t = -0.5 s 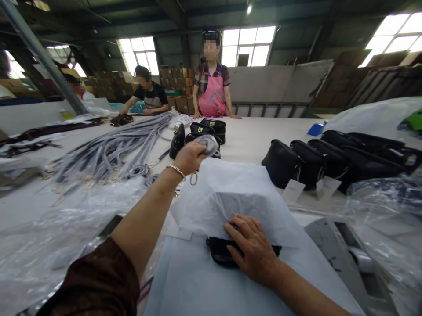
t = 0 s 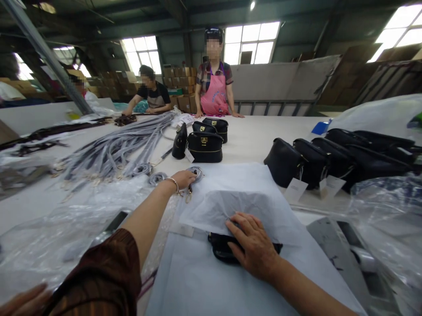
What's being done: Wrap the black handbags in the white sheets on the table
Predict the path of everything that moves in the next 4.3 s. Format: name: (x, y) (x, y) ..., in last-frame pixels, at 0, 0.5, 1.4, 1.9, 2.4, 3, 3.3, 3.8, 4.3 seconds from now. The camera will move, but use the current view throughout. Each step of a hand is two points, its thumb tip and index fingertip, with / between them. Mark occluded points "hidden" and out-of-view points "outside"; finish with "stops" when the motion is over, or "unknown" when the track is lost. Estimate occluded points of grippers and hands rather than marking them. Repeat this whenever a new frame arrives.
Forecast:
black handbag: (239, 234) (240, 236) (239, 233) (239, 229) (240, 250) (246, 264) (244, 255) stops
white wrapping sheet: (236, 202) (237, 216) (243, 213) (242, 212) (240, 229) (245, 250) (245, 243) (250, 247) (257, 245)
left hand: (193, 178)/(194, 179) (223, 236)/(227, 229) (245, 266)/(241, 267) (249, 265)/(246, 266) (252, 297)/(249, 296) outside/(254, 314) (218, 288)/(229, 275) (213, 297)/(219, 291) (257, 252)/(249, 235)
right hand: (232, 241)/(225, 225) (239, 243)/(229, 226) (246, 231)/(240, 233) (246, 231)/(241, 234) (247, 258)/(244, 259) (261, 299)/(258, 302) (273, 292)/(258, 276) (316, 291)/(304, 283) (309, 299)/(299, 295)

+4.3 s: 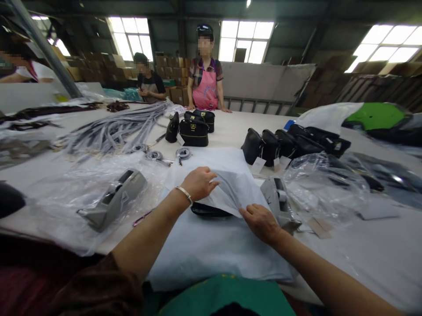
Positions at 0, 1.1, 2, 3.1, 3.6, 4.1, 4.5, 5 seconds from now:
white wrapping sheet: (221, 189) (215, 193) (207, 194) (216, 194) (217, 192) (218, 193) (219, 193) (221, 189)
left hand: (217, 184)/(214, 179) (218, 206)/(213, 182) (178, 180)/(177, 186) (218, 183)/(220, 174) (219, 186)/(217, 174) (222, 209)/(224, 189) (219, 219)/(224, 188) (209, 206)/(223, 186)
right hand: (245, 214)/(241, 214) (235, 170)/(233, 168) (206, 191)/(205, 178) (209, 191)/(207, 177) (222, 212)/(219, 187) (232, 217)/(226, 192) (233, 211)/(220, 196) (236, 203)/(220, 191)

